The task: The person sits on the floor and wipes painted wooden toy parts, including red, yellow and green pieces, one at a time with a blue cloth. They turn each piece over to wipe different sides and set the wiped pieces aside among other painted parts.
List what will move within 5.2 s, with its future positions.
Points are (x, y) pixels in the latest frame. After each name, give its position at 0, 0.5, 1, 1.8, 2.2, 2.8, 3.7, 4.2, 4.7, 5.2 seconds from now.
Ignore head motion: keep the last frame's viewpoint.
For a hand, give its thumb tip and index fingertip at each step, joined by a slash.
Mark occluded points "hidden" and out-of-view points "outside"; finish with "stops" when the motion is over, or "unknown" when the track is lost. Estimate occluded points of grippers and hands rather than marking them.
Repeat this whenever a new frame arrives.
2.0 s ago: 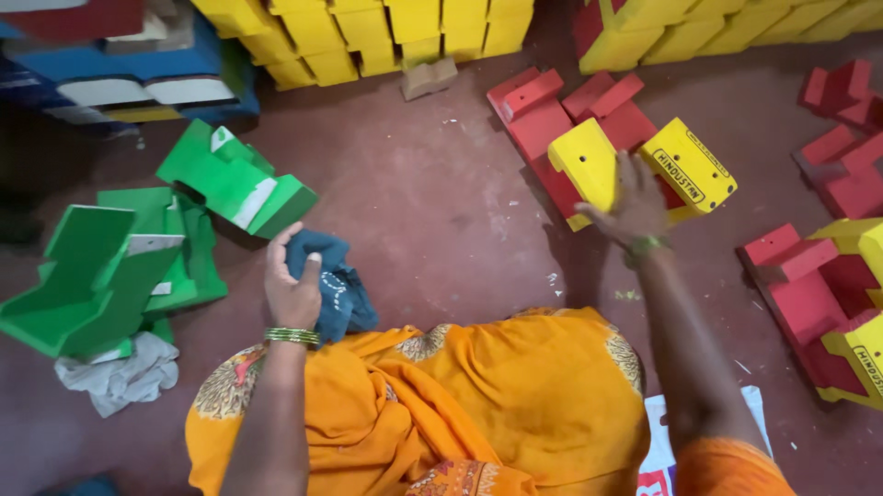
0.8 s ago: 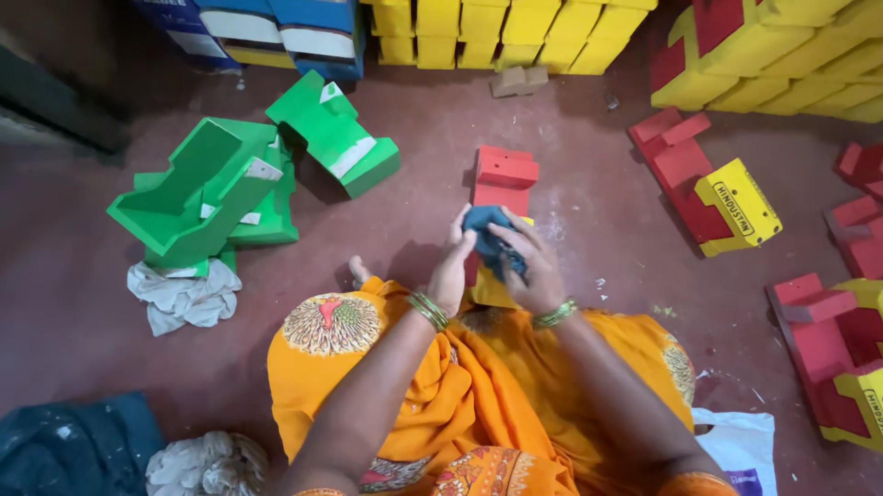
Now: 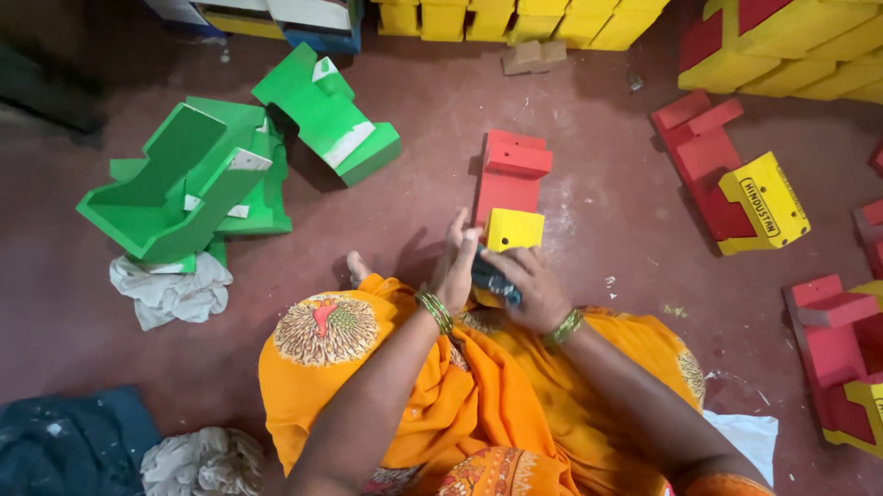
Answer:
blue wiping cloth: (494, 278) (506, 250) (506, 242) (505, 257) (559, 177) (536, 287) (505, 260) (462, 237) (473, 214) (454, 285)
left hand: (470, 234)/(466, 211) (506, 296)/(481, 232) (496, 284)/(483, 225) (495, 276)/(487, 219) (497, 275)/(481, 213) (491, 273)/(476, 213) (485, 248)/(496, 221) (472, 244)/(447, 218) (482, 231)/(482, 195) (459, 265)/(440, 240)
right hand: (504, 292)/(485, 251) (511, 264)/(510, 230) (505, 256)/(511, 220) (513, 271)/(512, 237) (556, 186)/(571, 155) (541, 280)/(530, 258) (520, 250)/(516, 228) (528, 219)/(529, 202) (511, 215)/(503, 204) (488, 225)/(490, 208)

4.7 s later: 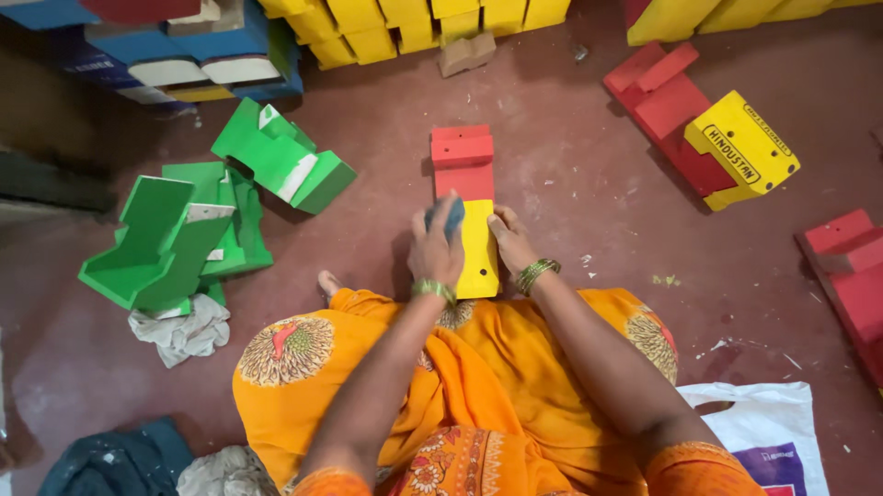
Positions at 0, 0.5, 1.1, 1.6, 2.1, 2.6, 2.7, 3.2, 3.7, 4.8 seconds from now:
blue wiping cloth: (447, 216) (441, 289) (442, 281) (432, 201) (459, 246) (464, 292) (466, 282) (466, 246) (465, 211) (445, 249)
left hand: (459, 232)/(452, 197) (440, 269)/(423, 247) (448, 271)/(422, 245) (445, 218)/(439, 180) (471, 256)/(497, 233) (481, 300)/(508, 281) (483, 293)/(509, 276) (491, 252)/(510, 237) (482, 217)/(500, 188) (444, 223)/(426, 210)
right hand: (487, 210)/(481, 201) (464, 225)/(467, 207) (464, 219)/(468, 195) (480, 203)/(475, 187) (548, 178)/(533, 169) (549, 175)/(534, 165) (548, 176)/(533, 166) (554, 174)/(539, 164) (551, 173)/(537, 163) (503, 196)/(489, 205)

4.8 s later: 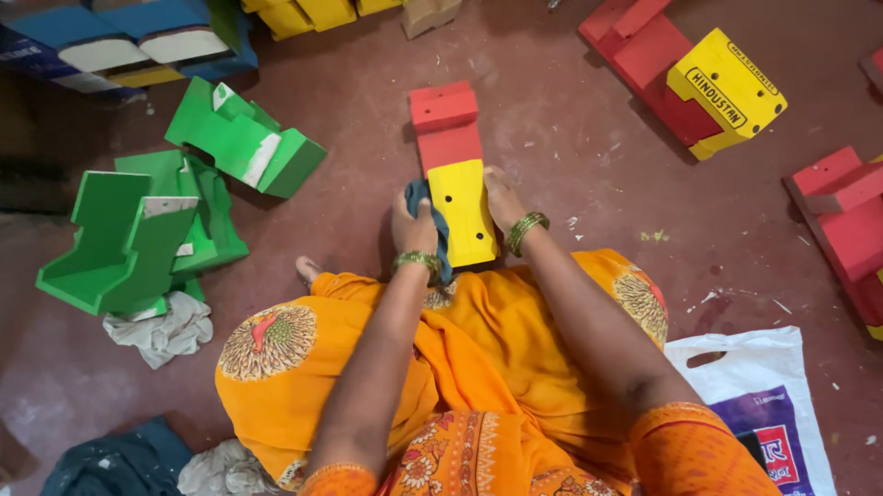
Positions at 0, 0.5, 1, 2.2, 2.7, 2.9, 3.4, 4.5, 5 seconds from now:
red and yellow wooden toy truck body: (454, 172) (422, 195) (418, 198) (406, 215) (400, 222) (399, 227) (390, 225) (394, 221) (401, 220)
blue wiping cloth: (429, 223) (365, 155) (503, 154) (432, 183) (454, 215) (450, 262) (450, 172) (499, 195) (559, 223)
left hand: (425, 196)/(406, 184) (364, 156)/(341, 131) (431, 234)/(384, 177) (418, 246)/(403, 179) (425, 238)/(412, 170) (430, 236)/(414, 169) (433, 236)/(417, 173) (427, 243)/(415, 178) (423, 243)/(410, 177)
right hand: (483, 163)/(470, 174) (439, 199)/(434, 194) (497, 149)/(523, 115) (443, 213)/(435, 171) (467, 262)/(439, 241) (474, 275)/(452, 268) (452, 215)/(438, 186) (501, 203)/(492, 178) (551, 207)/(547, 187)

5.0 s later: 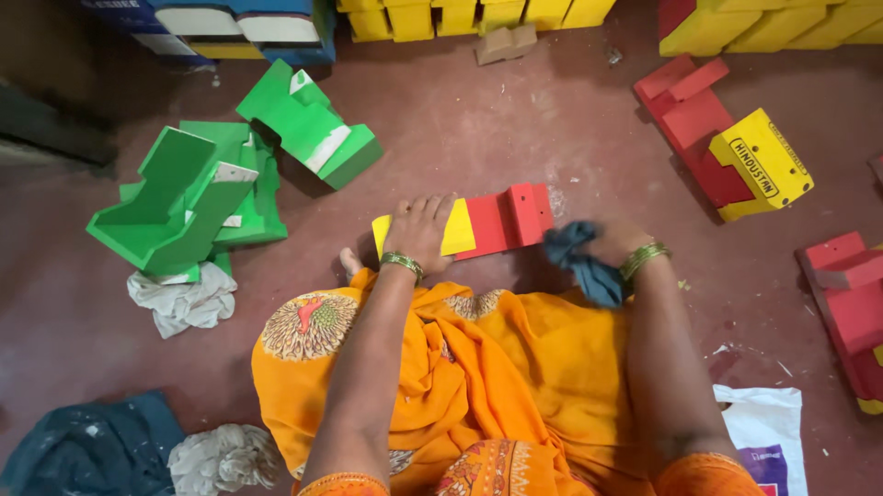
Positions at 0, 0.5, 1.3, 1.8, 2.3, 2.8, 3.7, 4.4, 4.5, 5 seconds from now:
red and yellow wooden toy truck body: (469, 226) (466, 226) (464, 226) (463, 227) (466, 232) (488, 170) (466, 160) (486, 159) (492, 159) (522, 183)
blue wiping cloth: (581, 259) (568, 254) (579, 244) (526, 217) (560, 193) (631, 180) (527, 172) (532, 268) (545, 219) (571, 214)
left hand: (450, 257)/(450, 192) (447, 259)/(447, 193) (446, 259)/(446, 193) (446, 260)/(447, 192) (449, 261)/(456, 197) (462, 223)/(426, 163) (460, 204)/(424, 170) (471, 213)/(431, 166) (475, 218)/(432, 166) (493, 256)/(453, 186)
right hand: (576, 242)/(574, 223) (555, 240)/(560, 223) (576, 221)/(583, 207) (526, 223)/(525, 196) (564, 190)/(569, 161) (634, 166)/(684, 152) (532, 179)/(541, 136) (544, 257)/(528, 241) (560, 218)/(548, 198) (547, 207)/(577, 182)

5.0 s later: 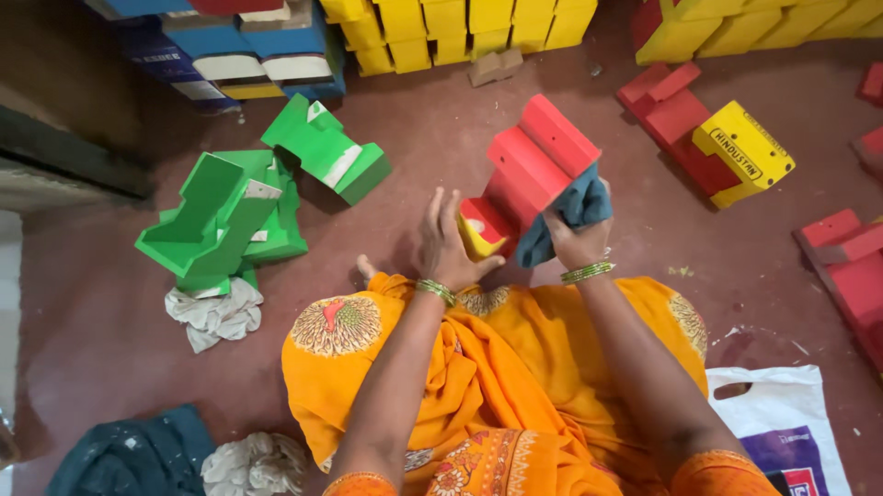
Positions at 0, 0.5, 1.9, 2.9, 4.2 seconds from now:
red and yellow wooden toy truck body: (521, 186) (505, 198) (443, 176) (506, 192) (481, 233)
blue wiping cloth: (570, 211) (556, 217) (495, 224) (552, 208) (509, 231)
left hand: (500, 258)/(458, 194) (500, 273)/(487, 224) (498, 179)/(482, 129) (502, 200)/(510, 149) (464, 237)/(456, 231)
right hand: (547, 207)/(572, 181) (528, 224)/(556, 187) (488, 211)/(494, 185) (550, 199)/(574, 173) (509, 232)/(531, 200)

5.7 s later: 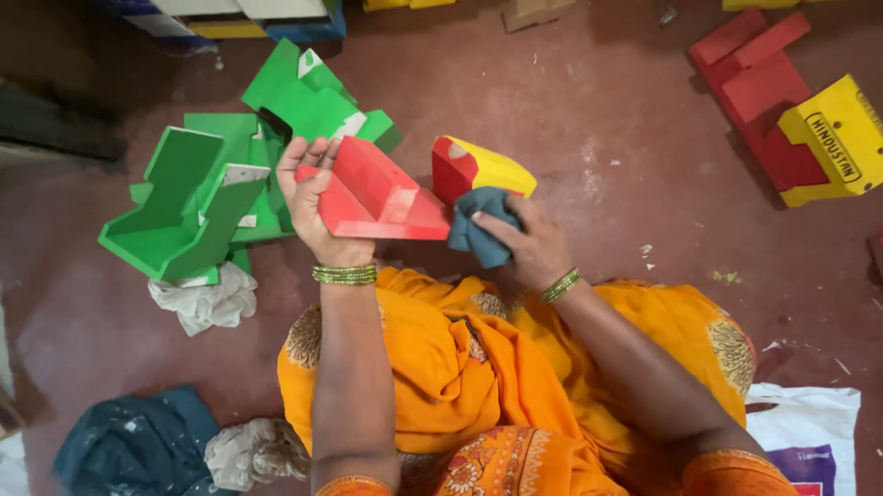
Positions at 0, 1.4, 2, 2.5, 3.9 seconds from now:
red and yellow wooden toy truck body: (414, 196) (434, 220) (448, 218) (454, 227) (472, 219)
blue wiping cloth: (483, 225) (528, 195) (493, 280) (503, 282) (529, 287)
left hand: (321, 177)/(299, 145) (368, 205)/(352, 166) (404, 207)/(382, 171) (426, 217)/(409, 177) (443, 206)/(422, 179)
right hand: (504, 239)/(491, 211) (549, 226)/(534, 171) (523, 271)/(526, 225) (508, 273)/(506, 215) (527, 263)/(517, 243)

